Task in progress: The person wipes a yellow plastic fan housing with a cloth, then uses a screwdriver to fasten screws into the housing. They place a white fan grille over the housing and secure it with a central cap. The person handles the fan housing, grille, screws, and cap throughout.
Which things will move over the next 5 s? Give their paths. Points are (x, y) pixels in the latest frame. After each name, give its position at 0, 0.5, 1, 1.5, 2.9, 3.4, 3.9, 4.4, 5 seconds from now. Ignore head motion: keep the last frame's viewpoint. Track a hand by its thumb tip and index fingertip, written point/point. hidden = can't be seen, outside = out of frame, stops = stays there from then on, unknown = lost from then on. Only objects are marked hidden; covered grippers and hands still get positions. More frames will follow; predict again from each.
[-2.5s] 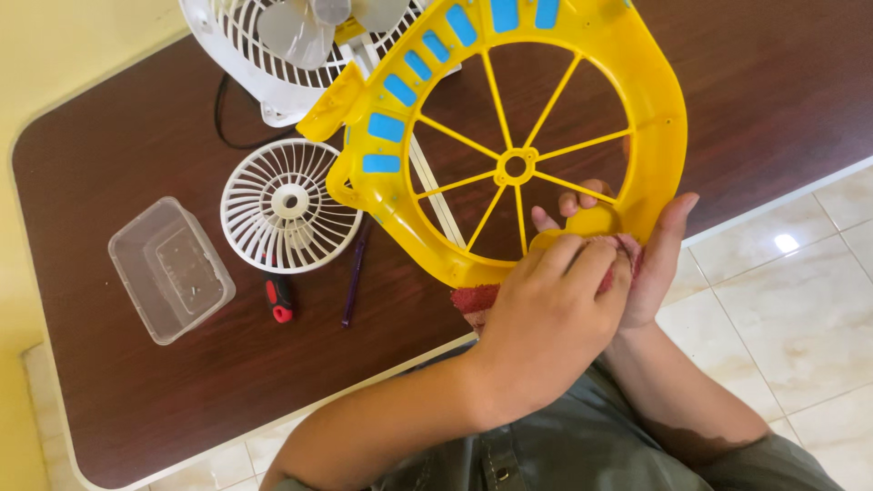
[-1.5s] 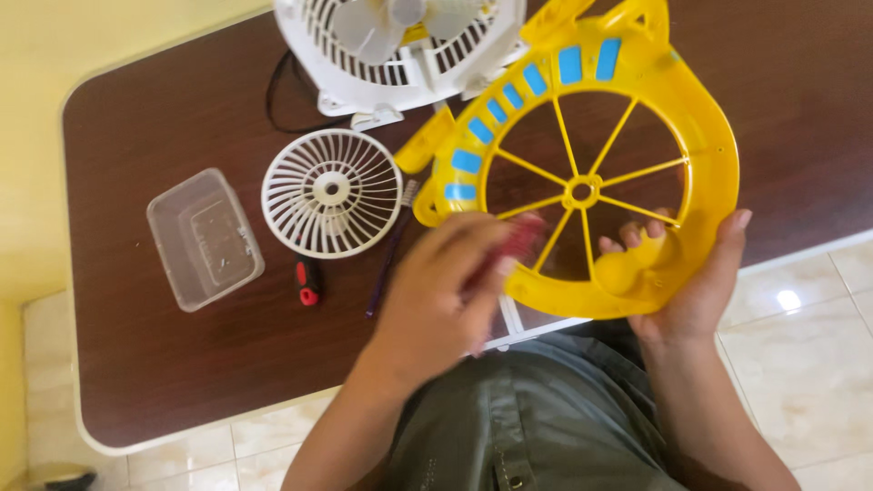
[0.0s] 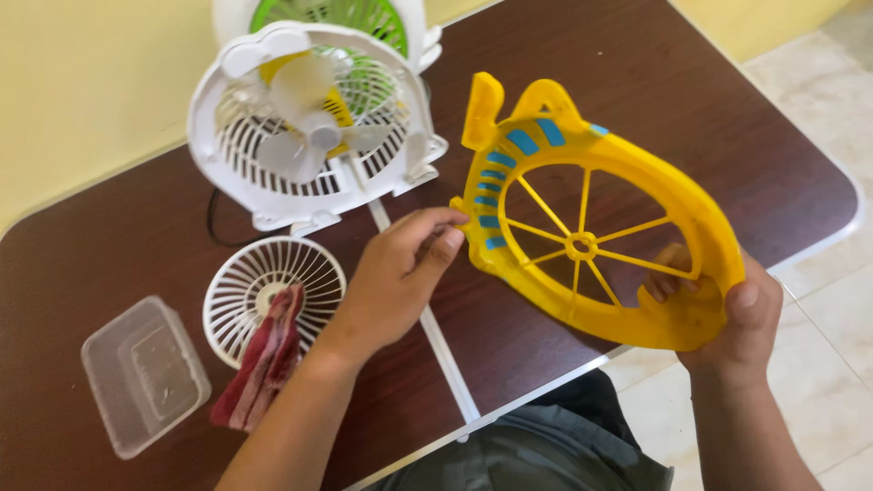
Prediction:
yellow and blue fan housing: (589, 243) (544, 234) (559, 210) (565, 209) (548, 230) (546, 239) stops
red and pink striped cloth: (262, 361) (262, 361) (262, 361) (262, 361) (262, 361) (262, 361) (244, 349) (172, 389) (175, 444)
left hand: (458, 234)/(460, 220) (495, 222)/(546, 230) (494, 228)/(496, 215) (506, 244)/(478, 201) (484, 268)/(443, 219) (418, 309)/(403, 274) (278, 374)/(223, 337) (195, 419)/(154, 392) (177, 468)/(173, 437)
right hand: (757, 299)/(682, 251) (585, 339)/(598, 263) (532, 300)/(527, 245) (532, 304)/(524, 245) (503, 324)/(488, 276) (459, 337)/(444, 293) (343, 369)/(320, 332) (303, 365)/(283, 330) (290, 340)/(279, 322)

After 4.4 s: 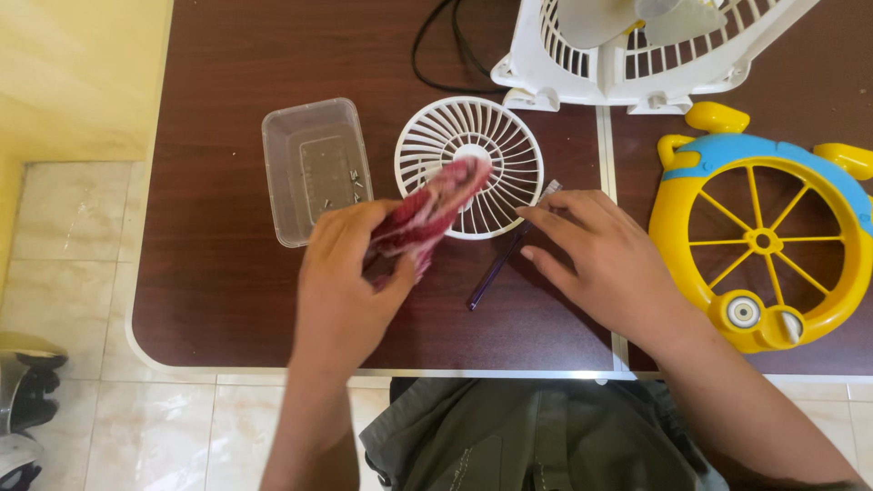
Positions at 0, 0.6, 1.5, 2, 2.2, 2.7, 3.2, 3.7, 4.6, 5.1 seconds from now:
red and pink striped cloth: (420, 218) (388, 274) (390, 286) stops
round white fan grille: (469, 166) (469, 166) (462, 163) (482, 158) (506, 169) (547, 177) stops
small white plastic hub piece: hidden hidden hidden hidden (426, 175) (435, 184) (451, 184) (470, 184) (678, 233) (846, 249)
left hand: (411, 258)/(394, 212) (361, 294)/(374, 265) (405, 214)/(422, 191) (386, 164)/(387, 155) (398, 172)/(403, 166) (426, 184)/(437, 168) (438, 189)/(444, 178) (484, 192)/(474, 169) (669, 248)/(674, 212) (829, 255)/(862, 228)
right hand: (528, 257)/(524, 211) (503, 224)/(502, 200) (502, 208)/(512, 193) (525, 203)/(539, 191) (549, 214)/(561, 203) (585, 226)/(599, 215) (584, 224)/(598, 213) (584, 225)/(601, 204) (678, 255)/(696, 226) (827, 265)/(856, 248)

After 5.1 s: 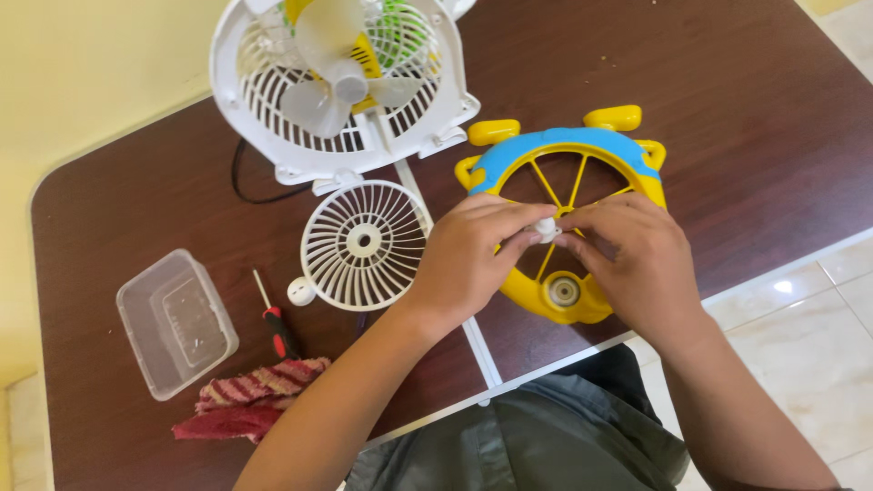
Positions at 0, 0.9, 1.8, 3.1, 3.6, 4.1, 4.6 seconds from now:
small white plastic hub piece: (546, 229) (578, 213) (569, 220) (557, 222) (538, 231) stops
red and black screwdriver: (274, 321) (274, 321) (274, 321) (274, 321) (274, 321) (280, 313) (294, 312)
purple toothbrush: (362, 319) (362, 319) (362, 319) (362, 319) (362, 319) (362, 319) (375, 347)
left hand: (541, 237)/(550, 208) (574, 214)/(585, 190) (564, 226)/(577, 204) (526, 249)/(526, 218) (381, 312)/(370, 299) (295, 339)/(260, 328) (290, 343)/(248, 316)
right hand: (558, 241)/(565, 221) (601, 206)/(597, 197) (595, 209)/(589, 205) (556, 232)/(553, 213) (416, 306)/(404, 288) (328, 343)/(316, 328) (351, 364)/(330, 357)

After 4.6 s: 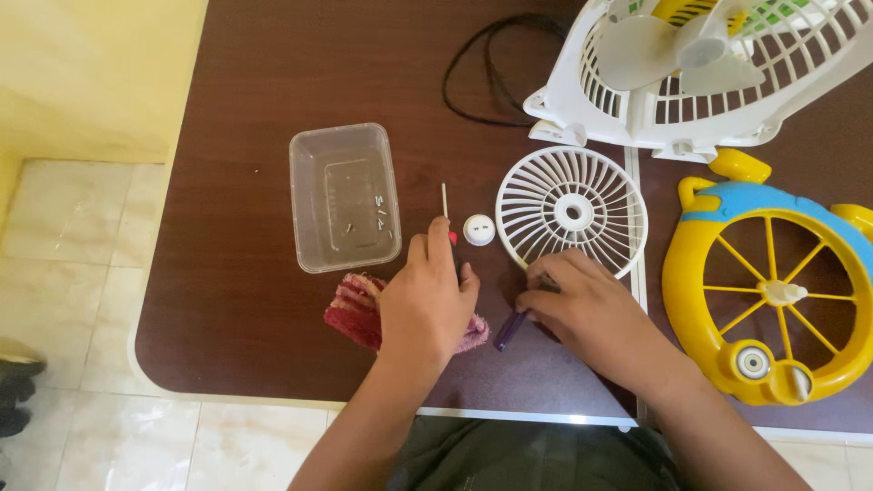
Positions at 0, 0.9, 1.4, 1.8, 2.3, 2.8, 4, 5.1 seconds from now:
red and black screwdriver: (449, 236) (446, 235) (427, 250) (424, 252) (400, 252) (385, 203) (338, 179) (368, 199)
purple toothbrush: (525, 311) (528, 352) (480, 193) (459, 187) (471, 175) stops
clear plastic container: (345, 196) (345, 196) (345, 196) (345, 196) (360, 190) (416, 203) stops
left hand: (466, 269)/(442, 223) (456, 264)/(434, 202) (433, 280)/(410, 218) (425, 284)/(405, 221) (402, 283)/(383, 222) (386, 231)/(379, 180) (290, 169)/(272, 151) (317, 179)/(310, 168)
right hand: (537, 323)/(522, 306) (532, 362)/(525, 357) (486, 216)/(460, 210) (466, 226)/(440, 217) (424, 240)/(399, 221) (470, 236)/(450, 219) (419, 249)/(397, 238) (459, 232)/(466, 202)

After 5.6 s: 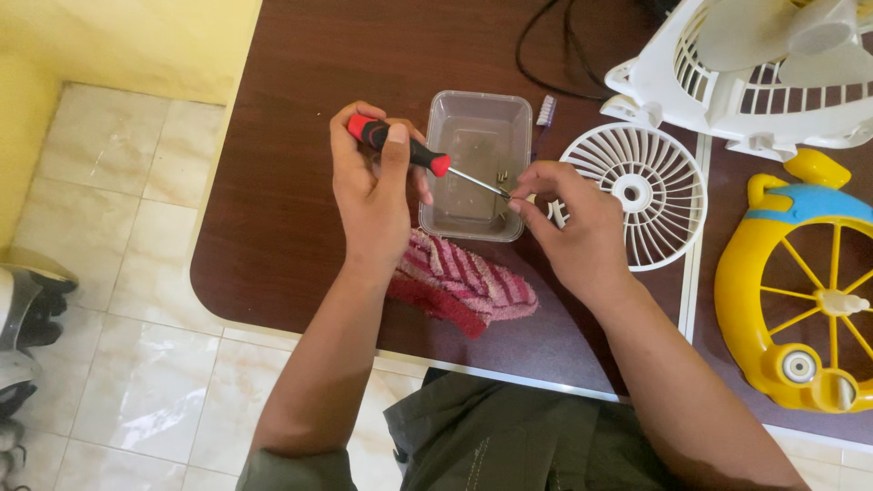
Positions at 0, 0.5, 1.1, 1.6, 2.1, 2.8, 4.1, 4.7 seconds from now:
red and black screwdriver: (428, 160) (440, 158) (477, 169) (564, 169) (801, 205) outside outside outside
small metal screw: (509, 196) (529, 194) (581, 203) (672, 228) (871, 294) outside hidden hidden
left hand: (396, 129)/(381, 113) (412, 133)/(393, 120) (438, 142)/(431, 133) (531, 135)/(521, 126) (809, 163)/(780, 144) outside outside outside
right hand: (516, 207)/(526, 177) (533, 203)/(541, 182) (584, 222)/(603, 183) (742, 287)/(780, 238) outside outside outside outside

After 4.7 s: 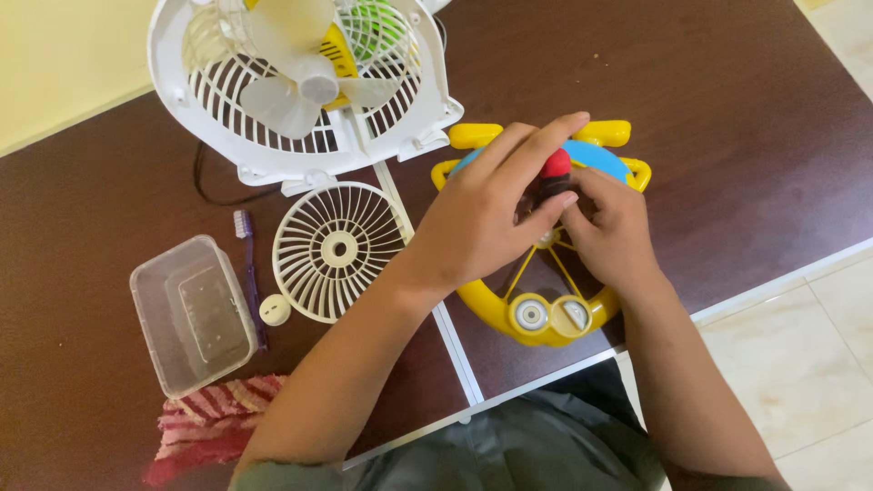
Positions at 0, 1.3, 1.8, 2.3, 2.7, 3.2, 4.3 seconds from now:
left hand: (569, 201)/(572, 125) (566, 213)/(576, 151) (565, 200)/(566, 139) (568, 205)/(584, 159) (559, 191)/(585, 135) (573, 206)/(590, 146) (578, 221)/(592, 170)
right hand: (564, 200)/(557, 181) (547, 217)/(542, 190) (540, 224)/(538, 187) (544, 223)/(546, 181) (544, 210)/(548, 197) (545, 208)/(555, 200) (541, 222)/(542, 201)

